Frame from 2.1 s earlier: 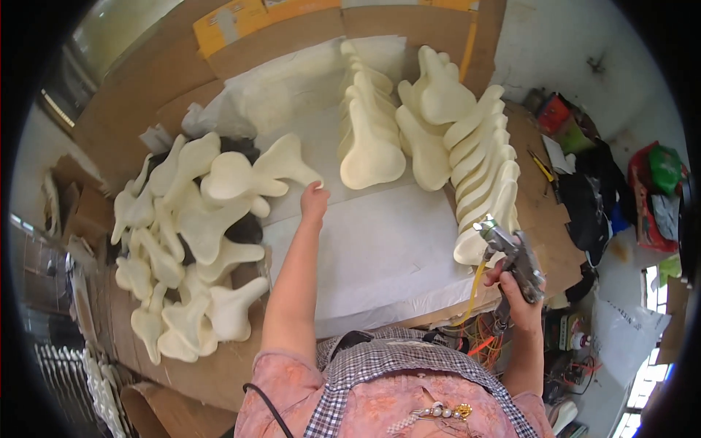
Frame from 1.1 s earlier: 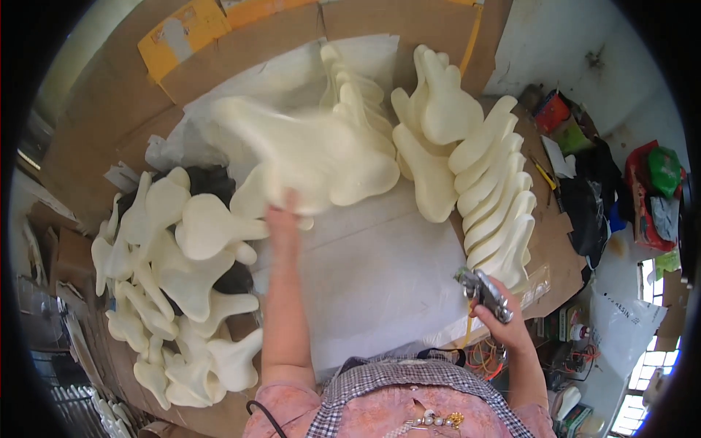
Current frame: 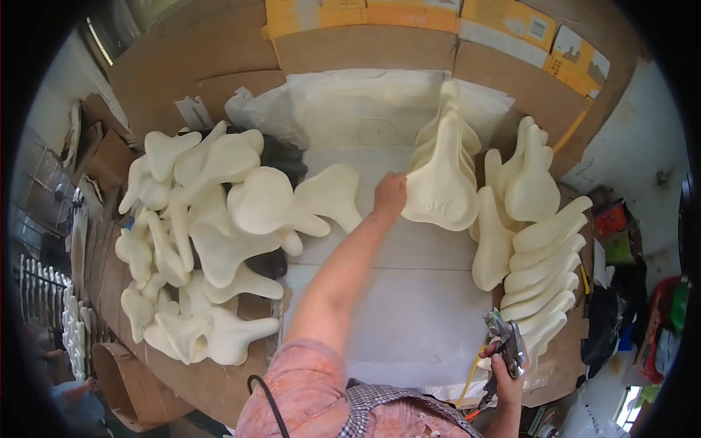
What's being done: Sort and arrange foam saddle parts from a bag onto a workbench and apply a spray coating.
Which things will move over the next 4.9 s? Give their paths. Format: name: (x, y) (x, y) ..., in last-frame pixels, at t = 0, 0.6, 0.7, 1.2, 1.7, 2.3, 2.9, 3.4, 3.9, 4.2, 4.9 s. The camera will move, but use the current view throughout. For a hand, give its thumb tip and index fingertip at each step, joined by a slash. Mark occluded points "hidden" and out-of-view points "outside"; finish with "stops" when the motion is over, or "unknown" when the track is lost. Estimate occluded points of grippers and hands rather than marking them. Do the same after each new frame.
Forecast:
metal spray gun: (507, 342) (544, 332) (541, 334) (515, 313) (506, 329) (519, 311) (551, 296) (514, 294) (452, 339) (492, 411) (560, 411)
cream foam saddle: (333, 194) (339, 202) (337, 202) (421, 179) hidden hidden hidden hidden hidden hidden hidden
cream foam saddle: hidden (471, 156) (471, 156) (471, 156) (455, 155) hidden hidden hidden hidden hidden hidden
cream foam saddle: hidden hidden hidden hidden (460, 138) (436, 152) (386, 158) hidden hidden hidden hidden
cream foam saddle: hidden hidden hidden hidden hidden (461, 125) (461, 125) (464, 158) (105, 162) hidden hidden
cream foam saddle: (492, 250) (492, 250) (492, 250) (492, 250) (492, 250) (492, 250) (492, 250) (492, 250) (492, 250) (492, 250) (437, 313)
left hand: (400, 179)/(397, 177) (316, 187)/(308, 180) (311, 187)/(304, 179) (385, 175)/(389, 157) (366, 156)/(363, 143) (414, 155)/(409, 138) (358, 157)/(357, 152) (432, 151)/(430, 146) (163, 193)/(164, 179) (380, 266)/(381, 269) (400, 309)/(393, 292)
right hand: (495, 357)/(506, 329) (522, 349)/(542, 318) (521, 350)/(542, 319) (501, 325)/(515, 299) (489, 342)/(506, 314) (503, 328)/(522, 297) (529, 314)/(551, 281) (504, 307)/(511, 289) (442, 354)/(450, 324) (477, 423)/(495, 398) (547, 429)/(560, 403)

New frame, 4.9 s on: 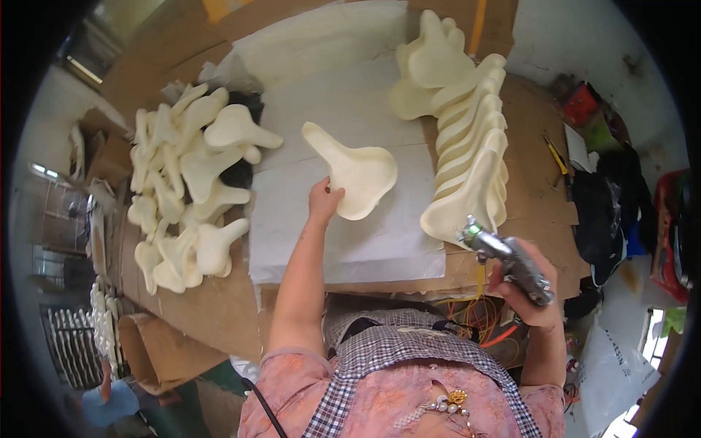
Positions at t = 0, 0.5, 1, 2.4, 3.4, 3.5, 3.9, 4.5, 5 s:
metal spray gun: (510, 261) (511, 369) (512, 400) (556, 323) (582, 290) (568, 295) (580, 273) (559, 247) (566, 238)
cream foam saddle: (356, 175) (320, 172) hidden hidden hidden hidden hidden hidden hidden
cream foam saddle: (462, 204) (462, 204) (464, 225) hidden hidden hidden hidden hidden hidden
cream foam saddle: hidden hidden hidden hidden (473, 136) (458, 134) hidden hidden hidden
left hand: (340, 192)/(335, 179) (308, 192)/(307, 181) (438, 211)/(443, 195) (441, 184)/(438, 167) (390, 126)/(388, 114) (429, 142)/(427, 127) (431, 136)/(428, 135) (433, 143)/(430, 120) (433, 139)/(430, 124)
right hand: (499, 290)/(503, 246) (496, 387)/(518, 349) (497, 411)/(521, 386) (545, 340)/(558, 310) (565, 304)/(580, 271) (557, 308)/(572, 278) (574, 286)/(582, 257) (550, 262)/(556, 235) (558, 251)/(565, 224)

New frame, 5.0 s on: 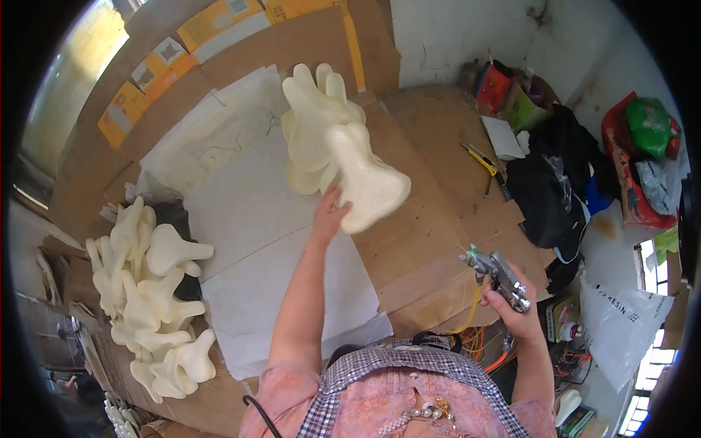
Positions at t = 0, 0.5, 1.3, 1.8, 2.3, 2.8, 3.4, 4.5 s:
metal spray gun: (498, 278) (486, 281) (506, 267) (450, 234) (460, 231) (449, 217) (436, 179) (488, 171)
cream foam saddle: (368, 184) (206, 176) hidden hidden hidden hidden hidden hidden
cream foam saddle: hidden hidden (307, 147) (307, 147) (319, 153) (104, 188) hidden hidden
cream foam saddle: hidden hidden (297, 110) (297, 110) (297, 110) (297, 110) (317, 127) hidden
left hand: (343, 206)/(338, 189) (233, 212)/(240, 198) (340, 193)/(336, 181) (308, 212)/(303, 205) (308, 181)/(306, 171) (186, 173)/(189, 163) (304, 136)/(296, 136) (310, 179)/(303, 172)
right hand: (490, 297)/(495, 262) (476, 303)/(483, 265) (496, 291)/(508, 248) (438, 265)/(442, 217) (447, 257)/(451, 214) (439, 241)/(446, 199) (428, 205)/(437, 164) (473, 199)/(487, 156)

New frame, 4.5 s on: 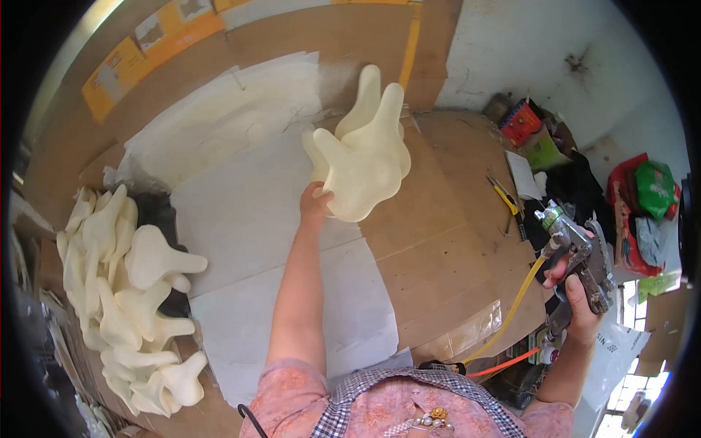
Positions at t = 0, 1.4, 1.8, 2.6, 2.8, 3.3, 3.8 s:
metal spray gun: (575, 252) (516, 240) (504, 233) (438, 234) (430, 239) hidden hidden
cream foam saddle: (356, 177) (64, 237) hidden hidden hidden hidden hidden
cream foam saddle: (361, 107) (361, 107) (358, 122) (61, 200) (61, 200) hidden hidden
left hand: (329, 191)/(318, 181) (128, 218)/(129, 208) (335, 139)/(321, 124) (179, 394)/(183, 387) outside outside outside
right hand: (563, 278)/(571, 233) (502, 263)/(502, 230) (497, 252)/(503, 222) (437, 247)/(438, 221) (435, 249)/(428, 226) (312, 418)/(300, 417) (346, 425)/(343, 422)

